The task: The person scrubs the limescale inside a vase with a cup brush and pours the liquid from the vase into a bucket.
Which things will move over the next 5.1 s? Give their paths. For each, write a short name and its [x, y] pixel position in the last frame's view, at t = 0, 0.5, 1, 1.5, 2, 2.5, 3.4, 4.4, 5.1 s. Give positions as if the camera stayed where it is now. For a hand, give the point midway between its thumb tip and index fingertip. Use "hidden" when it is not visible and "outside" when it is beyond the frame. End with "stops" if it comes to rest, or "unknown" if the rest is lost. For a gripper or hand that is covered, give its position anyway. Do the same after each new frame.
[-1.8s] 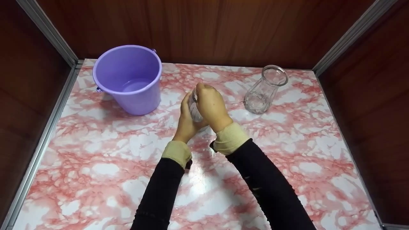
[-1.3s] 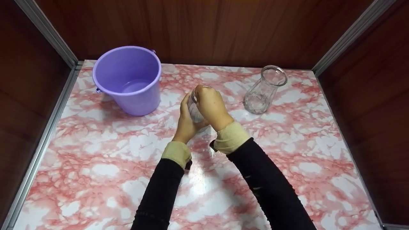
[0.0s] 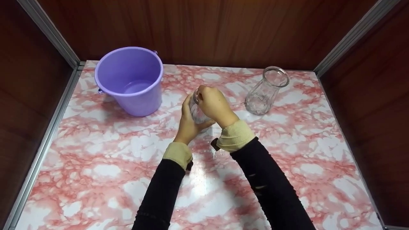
pink-handled sponge cup brush: hidden [199, 94] [202, 96] [212, 94] [220, 89] [230, 88] [235, 91] [245, 92] [252, 100]
right hand: [202, 95] [201, 93] [204, 85] [221, 79] [240, 72] [259, 71] [271, 82] [285, 87] [282, 105]

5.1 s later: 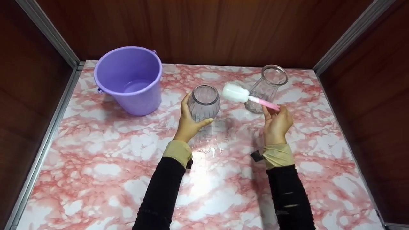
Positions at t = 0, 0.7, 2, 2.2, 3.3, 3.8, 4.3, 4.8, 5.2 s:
pink-handled sponge cup brush: [251, 98] [248, 118] [247, 124] stops
right hand: [281, 104] [276, 121] [268, 127] [268, 129] [266, 129] [249, 120] [223, 117] [211, 115] [209, 112]

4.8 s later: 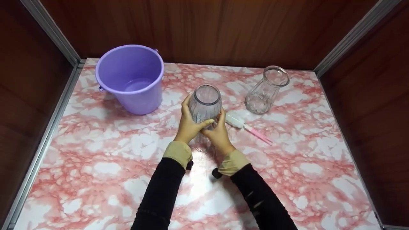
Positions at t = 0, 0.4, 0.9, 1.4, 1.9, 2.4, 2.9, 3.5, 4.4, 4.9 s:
ribbed grey glass vase: [205, 106] [205, 106] [205, 107] [204, 103] [197, 96] [186, 90] [178, 85] [175, 83] [172, 83] [171, 83]
left hand: [205, 105] [205, 106] [205, 106] [205, 102] [195, 95] [181, 88] [170, 84] [164, 82] stops
right hand: [213, 115] [210, 112] [211, 113] [211, 112] [210, 109] [208, 107] [208, 105] [209, 101] [211, 95] [210, 91]

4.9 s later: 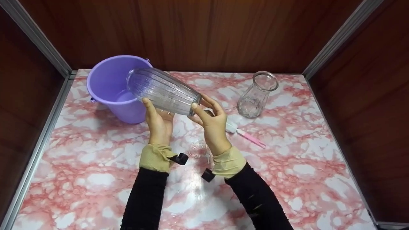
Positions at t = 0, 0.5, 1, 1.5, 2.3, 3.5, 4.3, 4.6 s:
ribbed grey glass vase: [162, 92] [163, 89] [159, 86] [154, 84] [147, 86] [160, 92] [175, 103] [186, 109]
left hand: [154, 91] [154, 91] [148, 92] [146, 91] [139, 92] [150, 93] [170, 102] [181, 109]
right hand: [201, 98] [199, 92] [193, 87] [183, 81] [165, 85] [194, 103] [188, 118] [190, 121]

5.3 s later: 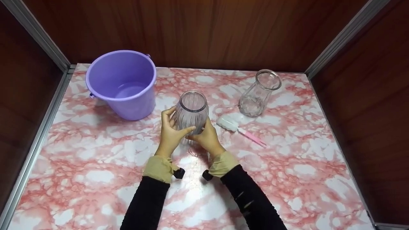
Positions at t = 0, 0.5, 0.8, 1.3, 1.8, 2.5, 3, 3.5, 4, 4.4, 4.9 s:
ribbed grey glass vase: [192, 114] [192, 113] [193, 109] [196, 100] [201, 95] [214, 89] [230, 87] [237, 87] stops
left hand: [188, 116] [188, 115] [188, 109] [192, 102] [196, 98] [210, 93] [227, 93] [240, 99] [240, 101] [239, 97] [239, 102]
right hand: [195, 123] [200, 113] [201, 108] [206, 100] [211, 96] [224, 92] [238, 91] [245, 90] [252, 96] [266, 93] [264, 91]

